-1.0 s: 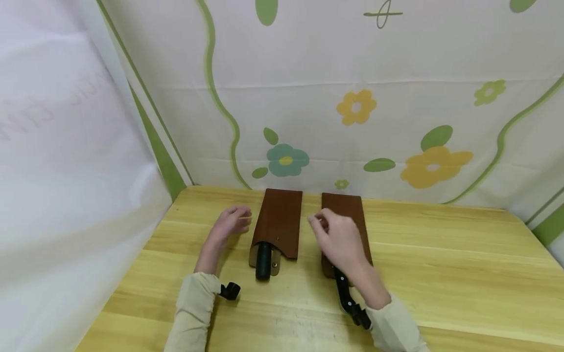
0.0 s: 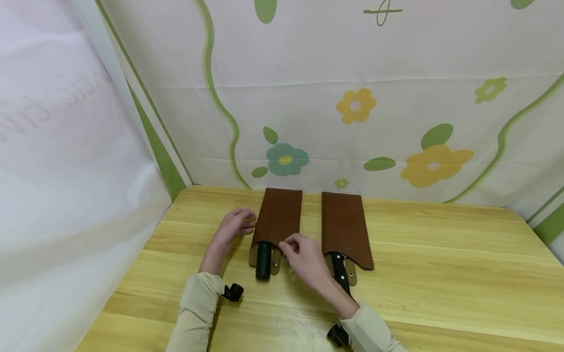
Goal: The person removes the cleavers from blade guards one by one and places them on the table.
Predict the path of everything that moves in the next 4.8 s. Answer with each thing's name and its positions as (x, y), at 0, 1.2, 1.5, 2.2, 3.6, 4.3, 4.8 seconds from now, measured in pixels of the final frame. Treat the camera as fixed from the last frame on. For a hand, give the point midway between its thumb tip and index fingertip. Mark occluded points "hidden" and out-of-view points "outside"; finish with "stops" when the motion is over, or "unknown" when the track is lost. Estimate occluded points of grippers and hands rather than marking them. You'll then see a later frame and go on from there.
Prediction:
brown leather blade guard: (279, 219) (279, 219) (279, 219) (279, 220) (281, 211) (275, 209) (267, 208)
black cleaver with round handle: (264, 256) (264, 256) (264, 256) (264, 257) (273, 251) (287, 247) (298, 235)
left hand: (251, 214) (256, 217) (258, 219) (260, 222) (264, 212) (252, 203) (238, 195)
right hand: (280, 248) (273, 264) (270, 267) (266, 268) (268, 258) (287, 250) (302, 234)

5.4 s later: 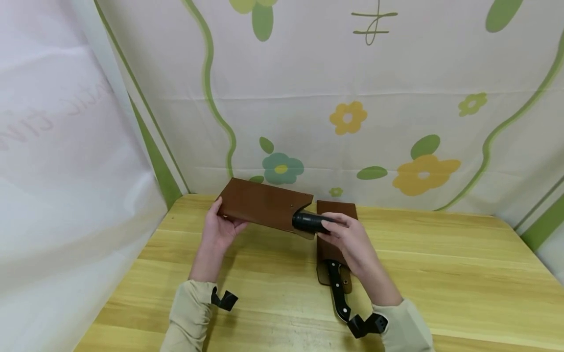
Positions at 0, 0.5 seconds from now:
right hand: (322, 220) (336, 217)

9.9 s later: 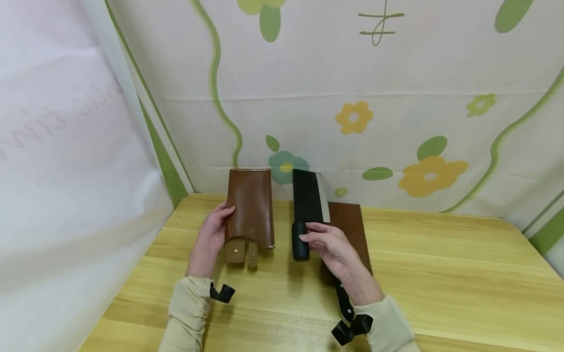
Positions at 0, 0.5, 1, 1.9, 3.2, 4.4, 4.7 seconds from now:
brown leather blade guard: (249, 208) (254, 214) (252, 222) (252, 225) (254, 227) stops
black cleaver with round handle: (307, 207) (299, 215) (290, 225) (286, 228) (292, 225) stops
left hand: (233, 204) (237, 209) (236, 215) (234, 219) (234, 217) (253, 208) (259, 209)
right hand: (303, 231) (296, 238) (288, 247) (279, 253) (307, 232) (368, 231) (376, 233)

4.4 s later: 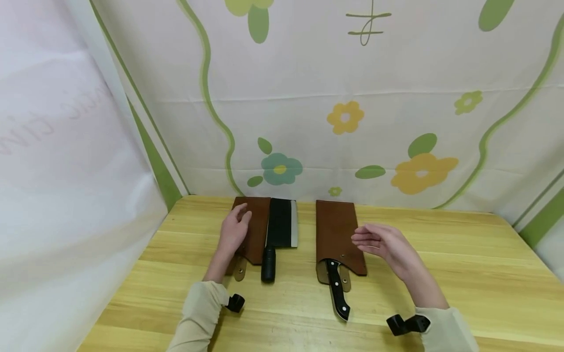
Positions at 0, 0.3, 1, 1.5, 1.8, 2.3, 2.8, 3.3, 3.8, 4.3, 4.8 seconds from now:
left hand: (247, 209) (253, 210) (272, 215) (283, 221) (289, 224) (293, 227) (300, 231) (305, 234) (308, 238) (309, 241) (310, 244)
right hand: (361, 230) (369, 231) (366, 235) (362, 240) (358, 243) (355, 247) (352, 253) (349, 259) (345, 264) (341, 269) (339, 273)

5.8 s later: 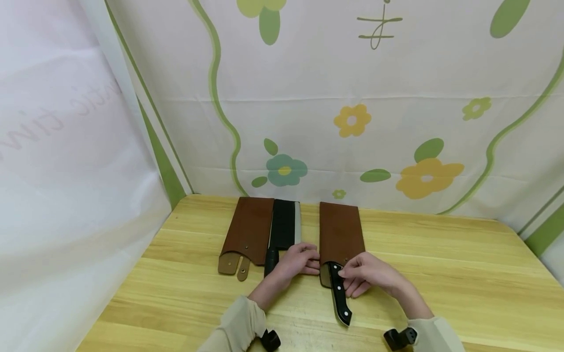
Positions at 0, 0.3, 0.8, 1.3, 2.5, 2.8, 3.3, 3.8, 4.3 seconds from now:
brown leather blade guard: (342, 235) (341, 234) (338, 235) (329, 231) (295, 216) (287, 211) (288, 207) (292, 206) (296, 211)
cleaver with riveted black handle: (338, 286) (339, 286) (339, 293) (342, 292) (339, 249) (338, 238) (346, 229) (352, 228) (353, 229)
left hand: (318, 253) (321, 255) (324, 252) (320, 239) (304, 229) (296, 224) (296, 217) (302, 226) (305, 229)
right hand: (340, 280) (339, 284) (337, 288) (337, 287) (336, 251) (347, 239) (363, 226) (369, 224) (362, 225)

